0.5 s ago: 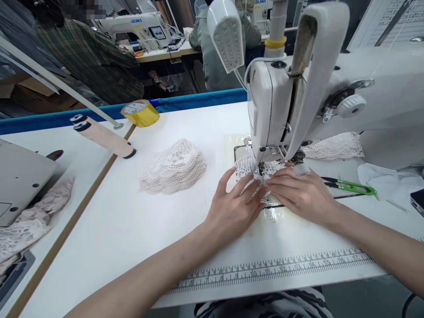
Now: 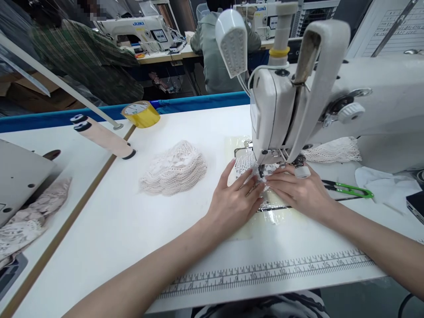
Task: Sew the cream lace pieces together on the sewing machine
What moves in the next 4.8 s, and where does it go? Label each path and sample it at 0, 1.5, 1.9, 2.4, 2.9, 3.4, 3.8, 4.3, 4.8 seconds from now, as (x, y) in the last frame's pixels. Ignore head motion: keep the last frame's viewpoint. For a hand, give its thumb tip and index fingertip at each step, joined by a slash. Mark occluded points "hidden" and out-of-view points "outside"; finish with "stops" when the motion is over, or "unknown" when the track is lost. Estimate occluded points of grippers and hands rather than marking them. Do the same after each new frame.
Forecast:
cream lace piece: (256, 168) (252, 160) (259, 191) (268, 202) (269, 199) (269, 197) (267, 191) (267, 189) (267, 185)
left hand: (262, 196)/(266, 186) (261, 191)/(262, 179) (252, 186)/(246, 182) (263, 196)/(265, 183) (267, 202)/(265, 185) (269, 201)/(265, 183) (273, 222)/(265, 201) (260, 205)/(270, 192) (259, 206)/(269, 194)
right hand: (274, 182)/(267, 185) (270, 186)/(265, 173) (283, 183)/(270, 178) (278, 189)/(267, 185) (278, 187)/(267, 174) (277, 186)/(267, 172) (281, 194)/(269, 195) (279, 196)/(267, 195) (278, 199)/(267, 198)

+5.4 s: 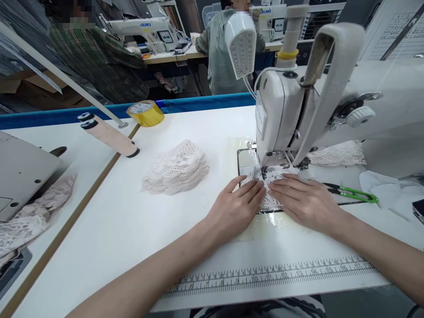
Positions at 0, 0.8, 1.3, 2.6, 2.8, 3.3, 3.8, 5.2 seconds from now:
cream lace piece: (268, 185) (264, 177) (263, 175) (253, 158) (252, 158) (249, 160) (253, 229) (259, 200)
left hand: (260, 202)/(269, 191) (263, 196)/(267, 186) (265, 203)/(267, 188) (265, 193)/(261, 172) (265, 193)/(260, 171) (262, 193)/(256, 176) (255, 201)/(256, 186) (265, 203)/(263, 200)
right hand: (280, 196)/(269, 193) (278, 191)/(269, 187) (278, 196)/(269, 193) (282, 184)/(276, 173) (282, 185)/(277, 173) (284, 182)/(279, 173) (285, 185)/(275, 180) (277, 202)/(272, 196)

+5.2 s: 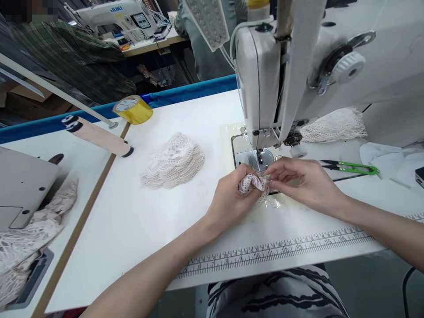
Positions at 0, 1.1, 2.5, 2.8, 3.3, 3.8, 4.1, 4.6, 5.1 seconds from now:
cream lace piece: (254, 184) (261, 200) (256, 176) (255, 174) (254, 171) (253, 171) (254, 171) (247, 165) (256, 167)
left hand: (260, 187)/(258, 183) (258, 196)/(265, 191) (264, 192)/(269, 179) (265, 189)/(267, 171) (265, 184)/(266, 168) (266, 185)/(264, 170) (265, 183)/(264, 168) (249, 195)/(256, 192) (241, 165)/(255, 166)
right hand: (271, 184)/(266, 179) (282, 205)/(273, 210) (277, 175)/(266, 174) (277, 173)/(273, 173) (277, 171)/(269, 166) (278, 171)/(270, 167) (276, 169)/(269, 165) (277, 180)/(266, 178) (273, 166)/(264, 166)

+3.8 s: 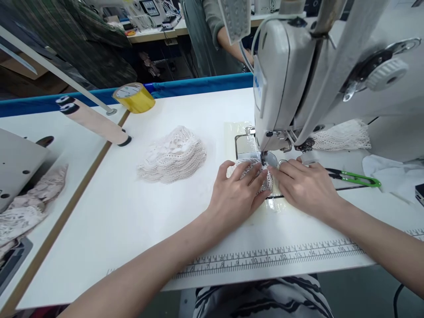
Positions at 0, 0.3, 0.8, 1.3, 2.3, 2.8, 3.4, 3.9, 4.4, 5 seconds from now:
cream lace piece: (257, 173) (258, 173) (251, 166) (261, 169) (260, 166) (254, 164) (251, 161) (250, 162) (250, 160) (249, 154)
left hand: (269, 188)/(268, 173) (269, 186)/(268, 171) (251, 197)/(258, 195) (246, 165)/(259, 167) (263, 186)/(271, 179) (260, 185)/(269, 178) (260, 177)/(267, 171) (263, 190)/(268, 181) (262, 187)/(268, 176) (262, 181)/(266, 169)
right hand: (283, 174)/(274, 170) (281, 172)/(273, 168) (280, 184)/(269, 181) (278, 169)/(269, 168) (281, 179)/(275, 182) (280, 179)/(274, 181) (283, 169)/(271, 171) (275, 184)/(271, 179) (275, 178)/(270, 174) (276, 173)/(271, 165)

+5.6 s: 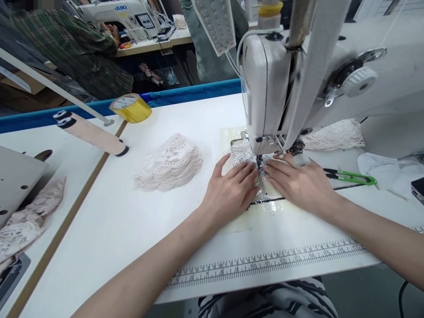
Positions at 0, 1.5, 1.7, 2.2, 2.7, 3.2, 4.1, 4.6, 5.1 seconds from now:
cream lace piece: (244, 156) (259, 195) (262, 180) (267, 177) (267, 174) (274, 164) (271, 164) stops
left hand: (258, 185)/(262, 172) (247, 180)/(260, 174) (244, 180)/(260, 175) (251, 189)/(264, 182) (251, 188)/(263, 184) (252, 191)/(264, 186) (251, 185)/(261, 178) (249, 181)/(260, 173) (248, 180)/(258, 170)
right hand: (270, 176)/(266, 165) (269, 193)/(260, 188) (265, 188)/(269, 175) (279, 177)/(266, 163) (276, 180)/(267, 169) (279, 184)/(268, 187) (279, 182)/(267, 181) (281, 178)/(267, 177) (280, 179)/(267, 178)

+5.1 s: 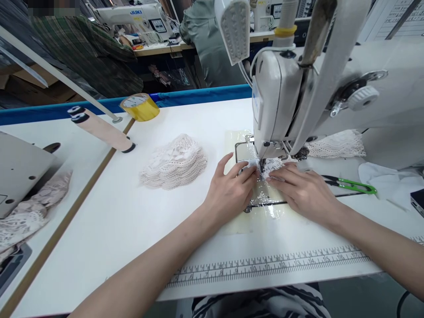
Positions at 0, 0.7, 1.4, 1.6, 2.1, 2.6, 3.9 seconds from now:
cream lace piece: (272, 167) (270, 165) (266, 198) (256, 209) (233, 238) (229, 252) (145, 205)
left hand: (251, 182)/(261, 173) (253, 176)/(258, 163) (261, 193)/(260, 194) (256, 201)/(251, 194) (216, 234)/(219, 212) (226, 305)/(231, 308) (111, 199)/(141, 189)
right hand: (283, 183)/(270, 182) (282, 178)/(268, 173) (276, 204)/(269, 187) (270, 219)/(257, 188) (243, 241)/(249, 227) (236, 213)/(227, 224) (175, 208)/(173, 179)

